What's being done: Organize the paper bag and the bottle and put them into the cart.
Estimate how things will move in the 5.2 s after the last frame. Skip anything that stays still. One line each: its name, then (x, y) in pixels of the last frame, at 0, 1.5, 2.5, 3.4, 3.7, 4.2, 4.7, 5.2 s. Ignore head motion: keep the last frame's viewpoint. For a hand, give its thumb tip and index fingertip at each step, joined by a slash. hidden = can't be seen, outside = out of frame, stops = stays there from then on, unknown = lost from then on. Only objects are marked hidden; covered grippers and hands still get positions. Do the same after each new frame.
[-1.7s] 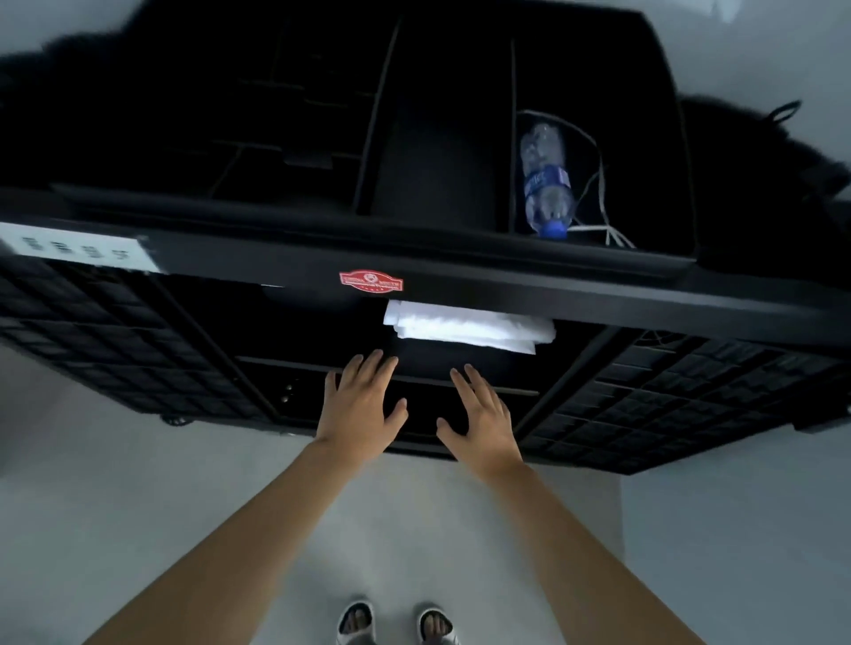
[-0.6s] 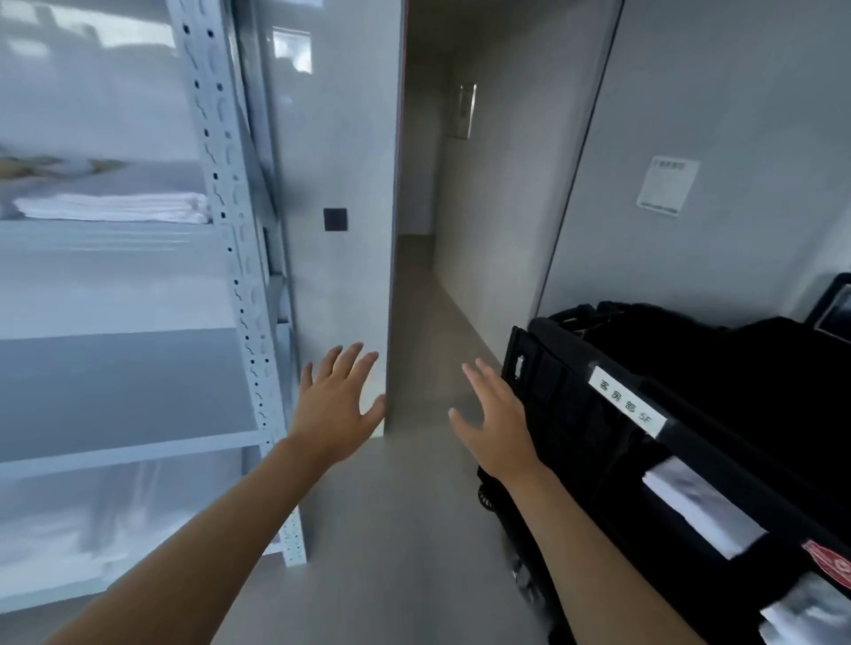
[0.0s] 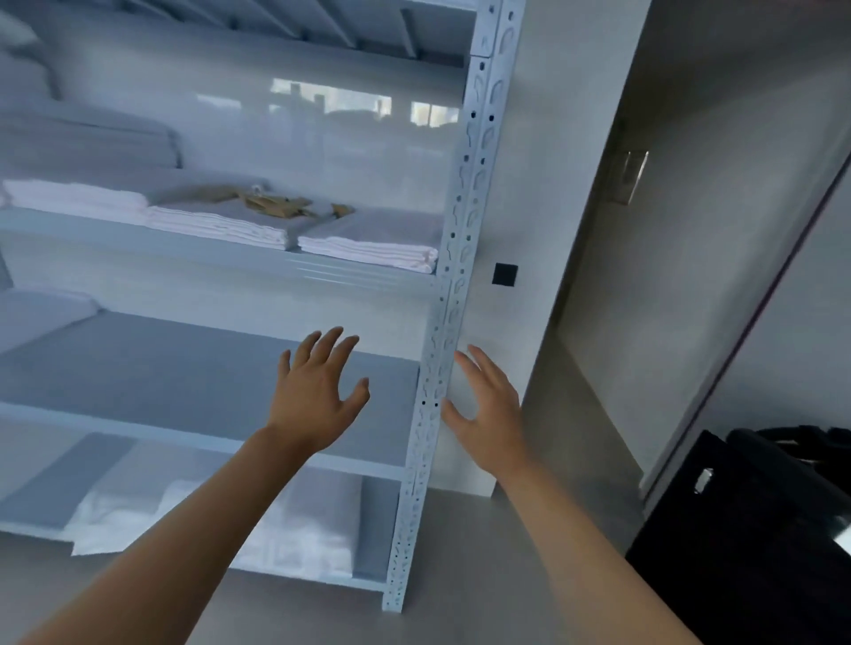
left hand: (368, 380)/(357, 341) (263, 222)/(254, 200) (268, 239)/(271, 228) (236, 157)/(244, 150) (243, 152)/(253, 150) (260, 177)/(272, 166) (258, 202)/(274, 190) (252, 200)/(263, 192)
right hand: (447, 399)/(460, 354) (303, 230)/(305, 208) (273, 206)/(279, 186) (249, 150)/(249, 133) (271, 175)/(275, 162) (259, 190)/(278, 193) (261, 205)/(267, 203) (272, 204)/(275, 190)

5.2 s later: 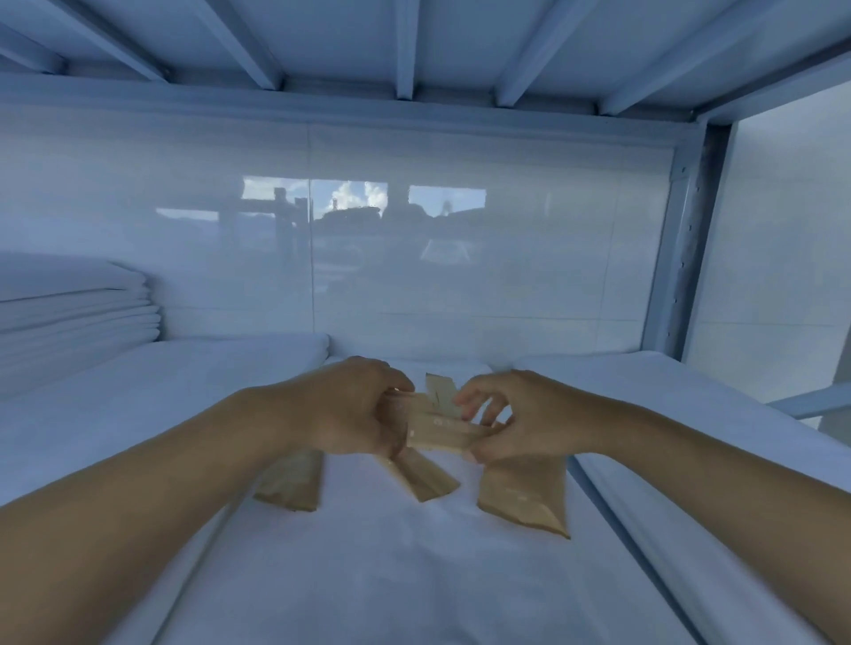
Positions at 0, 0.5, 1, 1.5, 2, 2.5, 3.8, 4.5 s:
bundle of brown paper packets: (419, 472) (419, 472) (419, 441) (366, 436) (385, 415) (383, 387) (360, 371) (389, 362)
squarish brown paper packets: (428, 423) (355, 449) (356, 490) (341, 502) stops
left hand: (402, 451)/(409, 412) (331, 426)/(364, 407) (380, 450)/(384, 447) (320, 389)/(335, 383) (358, 406)/(386, 375) (351, 399)/(364, 412) (352, 390)/(331, 400) (386, 423)/(375, 371)
right hand: (465, 458)/(448, 408) (474, 443)/(446, 419) (431, 406)/(414, 388) (383, 487)/(400, 435) (426, 433)/(407, 433) (413, 394)/(394, 390) (434, 426)/(444, 425) (459, 392)/(459, 368)

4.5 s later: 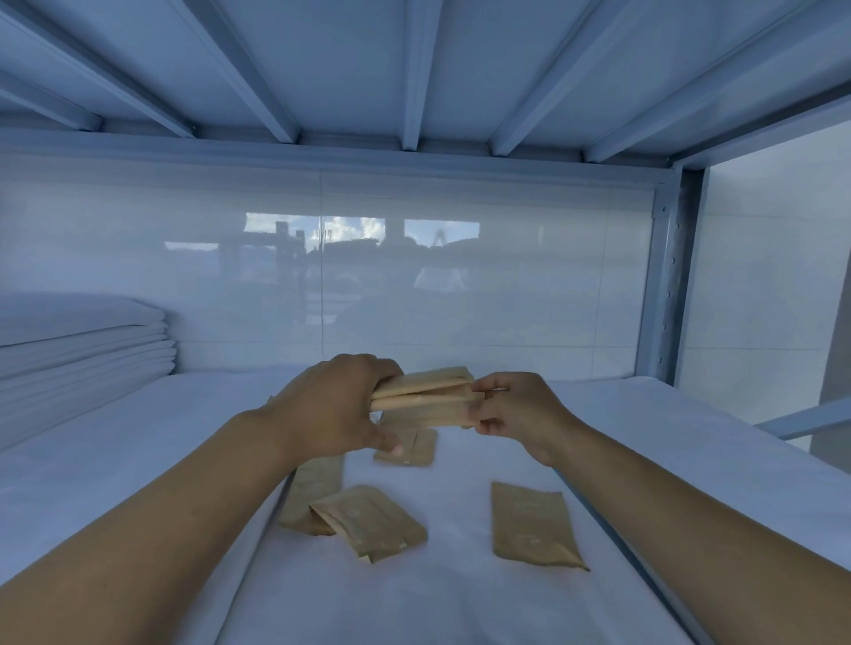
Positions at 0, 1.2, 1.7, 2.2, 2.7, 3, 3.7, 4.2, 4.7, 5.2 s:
bundle of brown paper packets: (406, 392) (333, 379) (278, 384) (289, 366) (316, 364) (326, 375) (383, 390) (394, 412) (379, 393) (378, 387)
wide brown paper packet: (535, 525) (535, 525) (535, 525) (535, 525) (535, 525) (535, 525) (535, 525) (555, 503) (451, 463) (383, 507)
squarish brown paper packets: (370, 521) (370, 521) (370, 521) (370, 521) (370, 521) (370, 521) (370, 521) (370, 521) (370, 521) (346, 532)
long brown paper packet: (314, 492) (314, 492) (306, 490) (293, 495) (310, 433) (296, 429) hidden hidden hidden hidden
left hand: (404, 449)/(392, 401) (293, 386)/(299, 387) (237, 397)/(240, 396) (272, 388)/(258, 390) (351, 365)/(309, 417) (336, 410)/(311, 419) (360, 419)/(358, 416) (371, 449)/(371, 447) (359, 427)/(359, 425) (355, 426)/(356, 421)
right hand: (469, 419)/(467, 397) (421, 443)/(392, 422) (363, 467)/(293, 474) (329, 458)/(305, 471) (342, 401)/(338, 417) (338, 406)/(339, 421) (475, 480)/(461, 443) (533, 547)/(473, 470) (446, 476)/(393, 465) (362, 581)/(336, 501)

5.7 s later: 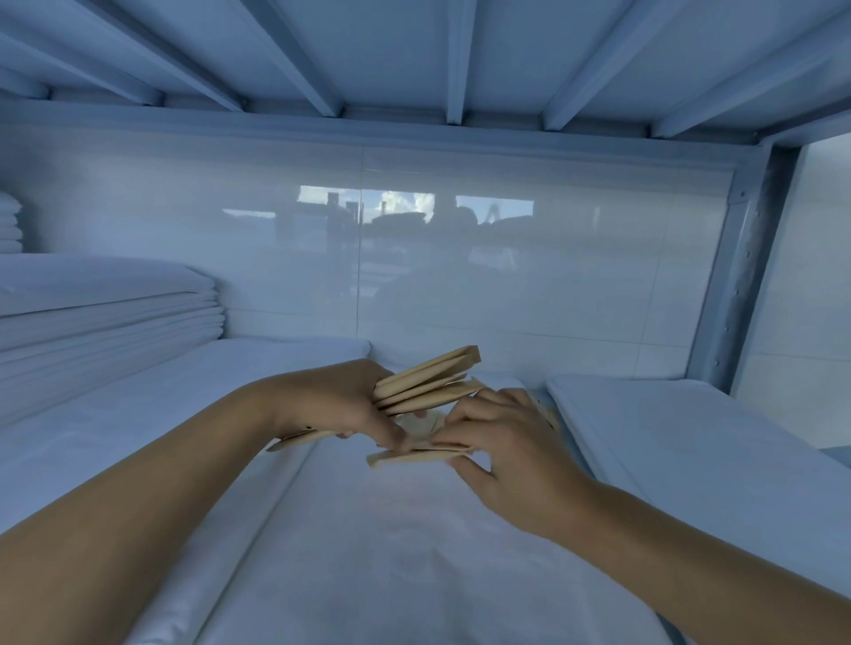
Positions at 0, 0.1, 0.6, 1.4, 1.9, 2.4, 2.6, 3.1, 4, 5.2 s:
bundle of brown paper packets: (406, 386) (410, 391) (410, 385) (402, 370) (371, 360) (371, 352) (373, 358) (378, 373) (391, 378) (389, 376)
small square brown paper packet: (420, 424) (420, 424) (420, 424) (420, 424) (419, 427) (427, 412) (412, 415) (369, 424) hidden hidden
narrow brown paper packet: (546, 415) (546, 415) (546, 415) (546, 415) (546, 415) (546, 415) (546, 415) (546, 415) (549, 412) (453, 406)
left hand: (409, 443)/(420, 425) (430, 453)/(429, 432) (396, 437)/(393, 423) (387, 420)/(390, 415) (357, 399)/(353, 395) (391, 386)/(383, 386) (406, 379)/(398, 389) (434, 386)/(404, 401) (406, 412)/(388, 405) (434, 397)/(420, 378)
right hand: (452, 455)/(432, 451) (459, 442)/(441, 440) (458, 428)/(437, 400) (466, 426)/(445, 389) (425, 445)/(446, 442) (472, 418)/(458, 419) (455, 419)/(430, 415) (418, 430)/(386, 400) (557, 431)/(559, 414) (489, 371)/(471, 375)

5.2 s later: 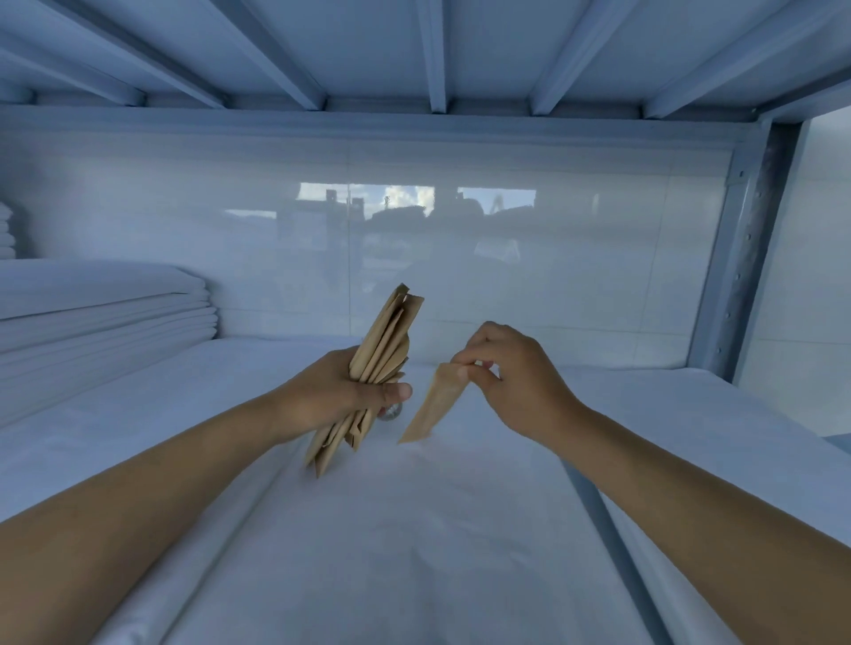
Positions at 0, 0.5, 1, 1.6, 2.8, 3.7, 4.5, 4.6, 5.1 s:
bundle of brown paper packets: (370, 372) (384, 382) (388, 373) (328, 343) (360, 354) (845, 517) hidden hidden hidden
small clear bottle with white cap: (390, 408) (390, 408) (390, 408) (390, 408) (460, 390) outside hidden hidden hidden
narrow brown paper packet: (435, 402) (397, 421) (399, 392) hidden hidden hidden hidden hidden hidden
left hand: (414, 393)/(403, 373) (422, 417)/(419, 399) (389, 426)/(390, 409) (330, 386)/(323, 377) (351, 405)/(358, 383) (702, 551)/(752, 486) unknown
right hand: (474, 364)/(456, 369) (429, 385)/(420, 384) (419, 393)/(431, 395) (386, 436)/(394, 367) (452, 413)/(454, 387) outside unknown

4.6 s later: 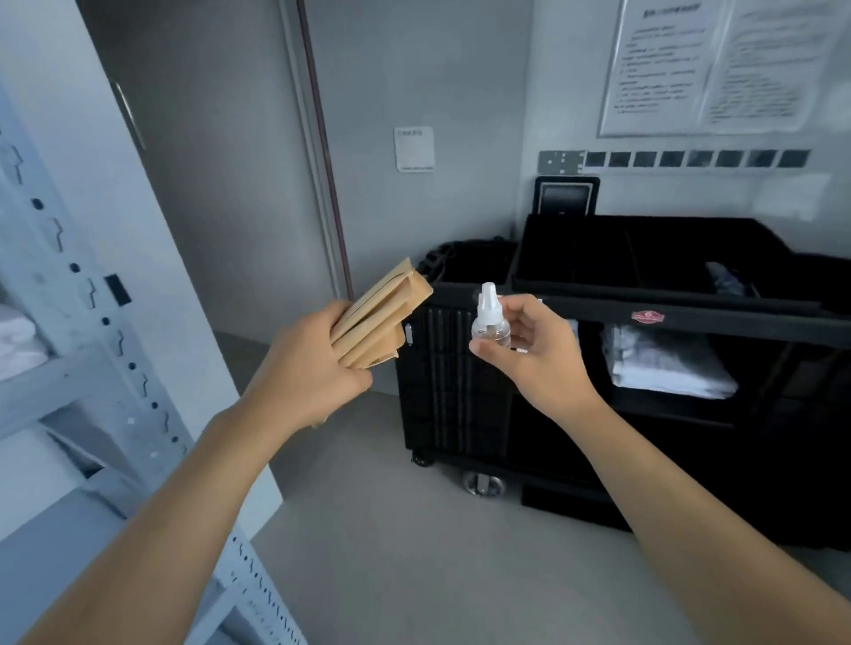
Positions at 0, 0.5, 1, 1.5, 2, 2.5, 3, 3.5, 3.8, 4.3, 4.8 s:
bundle of brown paper packets: (370, 326) (475, 300) (532, 302) (619, 315) (660, 305) (654, 288) (642, 276) (627, 278) (639, 288) (657, 301) (657, 301)
small clear bottle with white cap: (489, 321) (576, 296) (612, 287) (706, 293) (771, 282) (742, 263) (722, 252) (683, 261) (669, 274) hidden hidden
left hand: (360, 376)/(366, 335) (468, 330)/(479, 289) (508, 306)/(523, 278) (598, 315)/(621, 278) (657, 302)/(677, 271) (651, 283)/(666, 255) (642, 267)/(648, 244) (646, 266)/(636, 248) (660, 254)/(640, 242) (654, 251)/(660, 246) (618, 250)/(626, 245)
right hand: (470, 344)/(484, 313) (561, 315)/(575, 293) (595, 300)/(611, 277) (691, 308)/(701, 283) (758, 294)/(768, 273) (732, 273)/(741, 256) (712, 260)/(721, 245) (679, 264)/(683, 252) (685, 273)/(683, 262) (703, 266)/(697, 259) (668, 256)/(662, 250)

